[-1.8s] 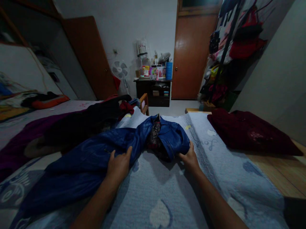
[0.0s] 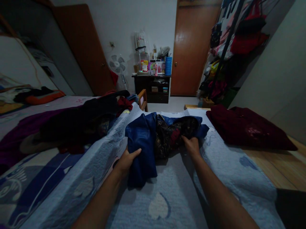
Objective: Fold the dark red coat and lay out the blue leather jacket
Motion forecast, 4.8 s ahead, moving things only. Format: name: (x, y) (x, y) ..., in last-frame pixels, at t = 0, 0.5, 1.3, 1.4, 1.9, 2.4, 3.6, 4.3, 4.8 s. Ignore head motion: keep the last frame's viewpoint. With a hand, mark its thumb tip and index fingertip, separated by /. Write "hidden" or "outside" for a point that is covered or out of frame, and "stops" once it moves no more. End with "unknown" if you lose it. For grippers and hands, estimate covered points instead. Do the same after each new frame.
blue leather jacket: (162, 139) (162, 150) (165, 156) (165, 155) (164, 154) (165, 150) (164, 149) (165, 145) (166, 142)
left hand: (142, 148)/(137, 140) (118, 153)/(121, 149) (141, 131)/(140, 125) (143, 125)/(142, 121) (138, 128)/(140, 128) (142, 119)/(141, 115) (150, 132)/(151, 125) (152, 117)/(152, 119) (150, 115)/(142, 111)
right hand: (182, 136)/(183, 140) (202, 143)/(202, 135) (188, 137)/(189, 134) (187, 133)/(187, 128) (188, 131)/(185, 131) (198, 123)/(195, 117) (178, 134)/(181, 123) (185, 124)/(186, 119) (184, 121)/(188, 114)

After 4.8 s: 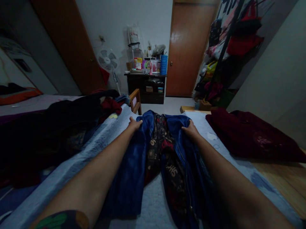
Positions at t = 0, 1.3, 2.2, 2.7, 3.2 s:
blue leather jacket: (162, 154) (159, 154) (155, 170) (155, 174) (151, 190)
left hand: (142, 121)/(133, 116) (101, 155)/(104, 141) (151, 225)/(167, 213) (167, 204)/(176, 195) outside
right hand: (182, 128)/(187, 120) (213, 154)/(207, 139) (221, 185)/(222, 179) (222, 170)/(222, 174) (184, 151)/(184, 152)

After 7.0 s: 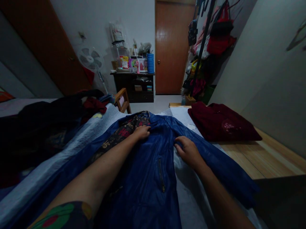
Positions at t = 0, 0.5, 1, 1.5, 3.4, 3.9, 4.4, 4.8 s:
blue leather jacket: (143, 160) (144, 158) (144, 157) (143, 155) (147, 148) (146, 150) (144, 151) (144, 152)
left hand: (149, 131)/(151, 128) (151, 126)/(149, 126) (148, 127)/(146, 118) (146, 138)/(140, 125) (150, 120)/(155, 113) (157, 132)/(156, 127) (156, 138)/(153, 132) (156, 138)/(153, 131)
right hand: (176, 144)/(173, 141) (188, 135)/(193, 132) (193, 124)/(193, 122) (160, 129)/(160, 124) unknown

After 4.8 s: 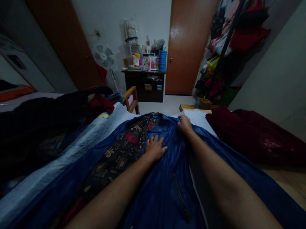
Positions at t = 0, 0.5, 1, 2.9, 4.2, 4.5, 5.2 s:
blue leather jacket: (152, 163) (151, 165) (147, 174) (136, 191) (136, 196) (141, 189) (145, 179)
left hand: (167, 147)/(164, 138) (168, 150)/(165, 140) (151, 186)/(152, 169) outside/(101, 228) (125, 183)/(136, 162) (124, 179)/(132, 169) (108, 158)/(108, 154)
right hand: (180, 123)/(178, 117) (188, 118)/(185, 118) (170, 147)/(170, 141) outside/(120, 220) (109, 225)/(104, 210) unknown

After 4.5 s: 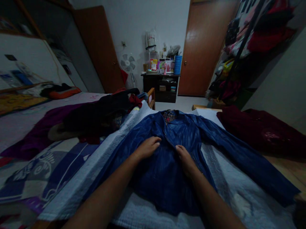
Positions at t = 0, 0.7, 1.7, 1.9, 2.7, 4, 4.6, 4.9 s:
left hand: (158, 144)/(161, 141) (142, 136)/(141, 134) (150, 122)/(149, 119) unknown

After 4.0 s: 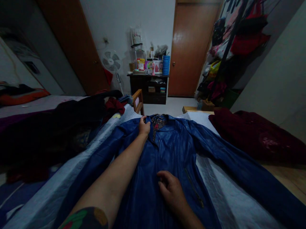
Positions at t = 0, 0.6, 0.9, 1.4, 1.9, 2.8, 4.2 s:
left hand: (149, 124)/(146, 117) (145, 135)/(146, 126) (140, 135)/(142, 130) (152, 134)/(155, 134) (153, 130)/(157, 126) unknown
right hand: (161, 183)/(156, 175) (163, 182)/(158, 177) (164, 189)/(157, 187) (158, 161)/(157, 151) (156, 165)/(157, 151) (156, 165)/(157, 152) (166, 155)/(163, 150)

